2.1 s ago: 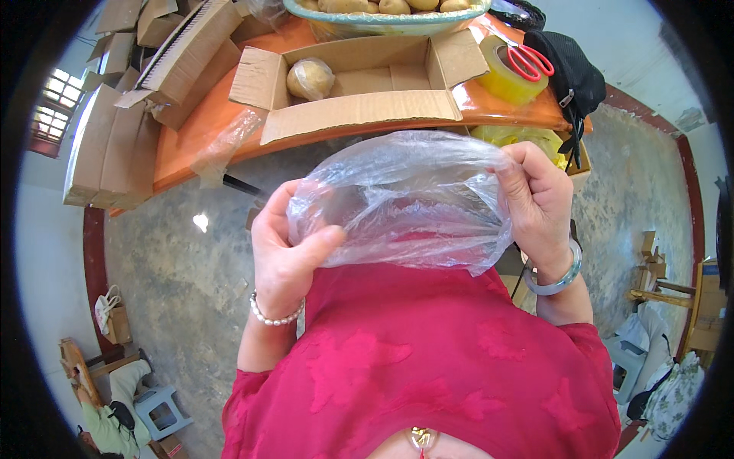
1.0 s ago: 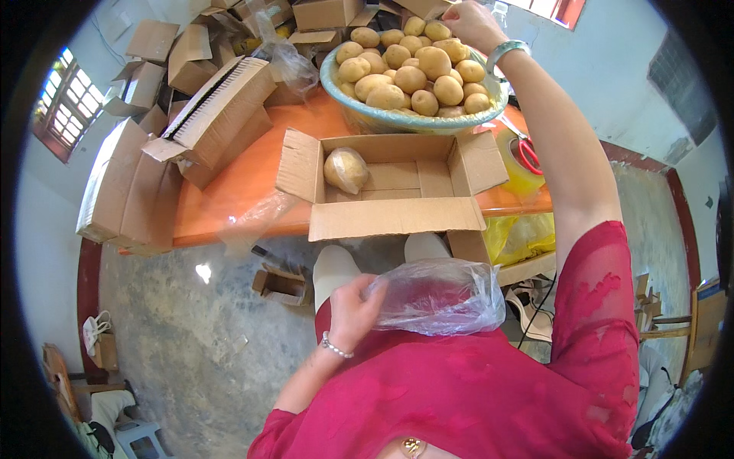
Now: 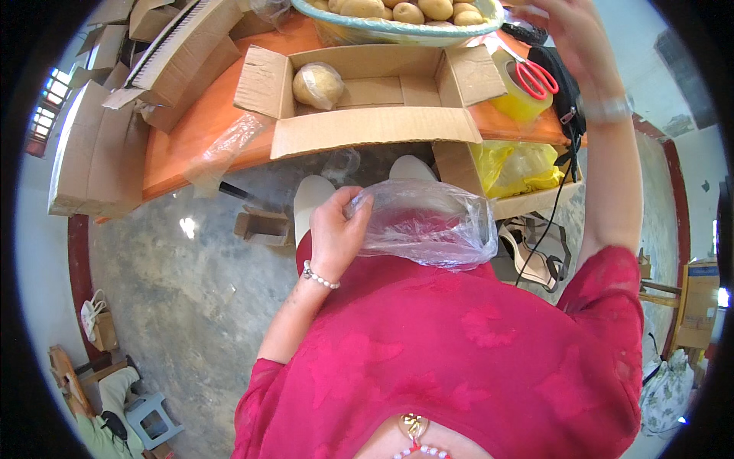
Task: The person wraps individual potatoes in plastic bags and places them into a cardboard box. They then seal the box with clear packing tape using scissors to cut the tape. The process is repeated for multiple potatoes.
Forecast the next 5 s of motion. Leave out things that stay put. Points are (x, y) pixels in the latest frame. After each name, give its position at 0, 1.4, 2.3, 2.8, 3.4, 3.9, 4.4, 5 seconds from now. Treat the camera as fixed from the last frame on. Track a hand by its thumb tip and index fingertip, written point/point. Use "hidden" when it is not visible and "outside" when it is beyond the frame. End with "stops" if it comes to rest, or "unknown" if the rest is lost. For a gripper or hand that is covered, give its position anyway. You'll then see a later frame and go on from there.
clear plastic bag: (424, 224) (436, 209) (423, 227) (419, 224) (425, 219) (415, 231) (393, 246) (401, 209)
yellow potato: hidden (404, 191) (409, 213) (419, 193) (433, 182) (418, 194) (409, 213) (402, 198)
left hand: (367, 200)/(360, 195) (413, 212)/(414, 177) (416, 235)/(402, 175) (419, 212)/(407, 181) (404, 200)/(408, 176) (394, 202)/(393, 190) (404, 231)/(396, 204) (394, 205)/(391, 178)
right hand: outside (420, 202)/(409, 188) (425, 247)/(416, 179) (426, 213)/(428, 171) (433, 205)/(436, 168) (432, 214)/(416, 187) (416, 239)/(403, 190) (407, 218)/(404, 186)

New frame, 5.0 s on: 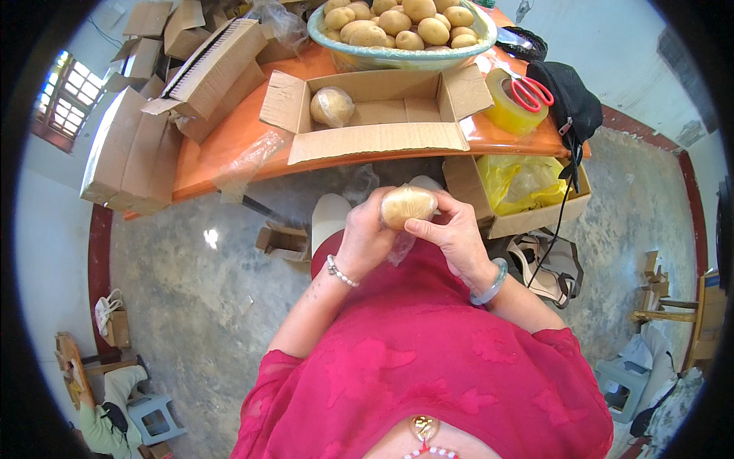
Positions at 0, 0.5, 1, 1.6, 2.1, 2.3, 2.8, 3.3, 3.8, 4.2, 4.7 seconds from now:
clear plastic bag: (406, 218) (396, 245) (414, 220) (407, 220) (417, 196) (418, 198) (406, 201) (403, 193) (405, 209) (401, 213) (410, 218)
yellow potato: (407, 208) (420, 231) (420, 197) (412, 210) (427, 190) (420, 198) (411, 196) (404, 193) (406, 212) (403, 214) (413, 219)
left hand: (400, 215)/(398, 189) (412, 231)/(421, 225) (405, 202)/(418, 188) (407, 216)/(403, 183) (396, 206)/(397, 197) (396, 206)/(397, 201) (398, 209)/(398, 195) (390, 201)/(393, 183) (383, 206)/(396, 192) (388, 211)/(395, 199) (397, 214)/(396, 197)
right hand: (409, 224)/(408, 196) (442, 258)/(409, 220) (411, 219)/(421, 176) (421, 230)/(409, 189) (427, 205)/(428, 176) (423, 207)/(422, 180) (413, 215)/(416, 180) (400, 212)/(406, 184) (409, 232)/(407, 193) (407, 235)/(407, 198) (418, 234)/(412, 198)

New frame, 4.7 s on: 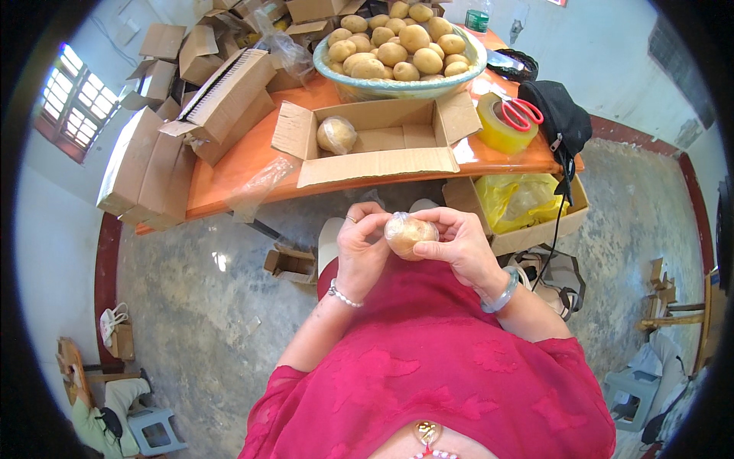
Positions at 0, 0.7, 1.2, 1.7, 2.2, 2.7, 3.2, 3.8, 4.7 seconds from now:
clear plastic bag: (408, 235) (389, 99) (352, 151) stops
yellow potato: (411, 236) (393, 100) (353, 151) stops
left hand: (397, 233)/(396, 218) (339, 191)/(333, 149) (328, 186)/(333, 162) (329, 187)/(334, 162) (328, 184)/(333, 162) (336, 191)/(333, 164) (372, 214)/(373, 200) (413, 254)/(421, 246) (460, 242)/(460, 219)
right hand: (415, 251)/(410, 218) (399, 106)/(393, 90) (350, 150)/(358, 154) (362, 152)/(371, 156) (358, 151)/(370, 146) (379, 129)/(382, 124) (545, 164)/(540, 164) (513, 215)/(514, 202) (492, 230)/(485, 224)

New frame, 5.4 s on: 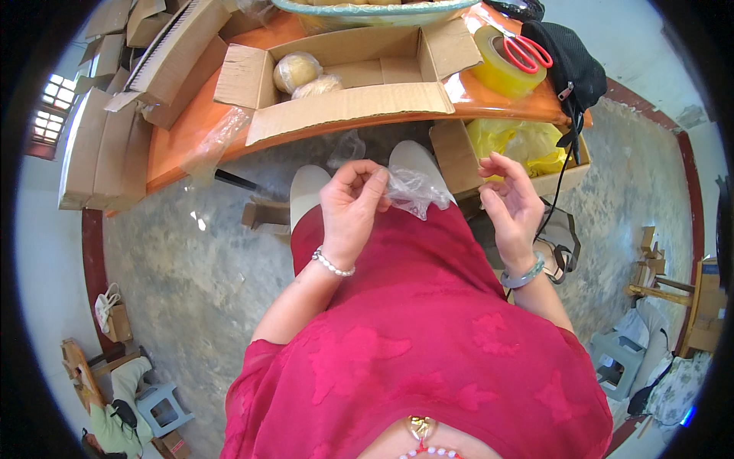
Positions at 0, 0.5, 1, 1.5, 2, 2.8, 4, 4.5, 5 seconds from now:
clear plastic bag: (415, 190) (426, 201) (402, 193) (403, 220) (381, 196) (375, 208) (416, 217) (396, 199) (383, 179)
yellow potato: hidden hidden hidden hidden outside (425, 195) (394, 210) (387, 199) (388, 205)
left hand: (382, 173)/(384, 171) (395, 195)/(390, 189) (373, 195)/(366, 192) (369, 188)/(366, 187) (357, 178)/(355, 179) (373, 170)/(369, 173) (366, 177)/(412, 179) (351, 174)/(393, 165) (390, 251)/(395, 161)
right hand: (471, 194)/(482, 154) (447, 179)/(437, 167) (442, 173)/(431, 159) (451, 70)/(447, 51) outside (449, 223)/(424, 151) (409, 209)/(401, 183) (398, 230)/(402, 160) (406, 170)/(403, 168)

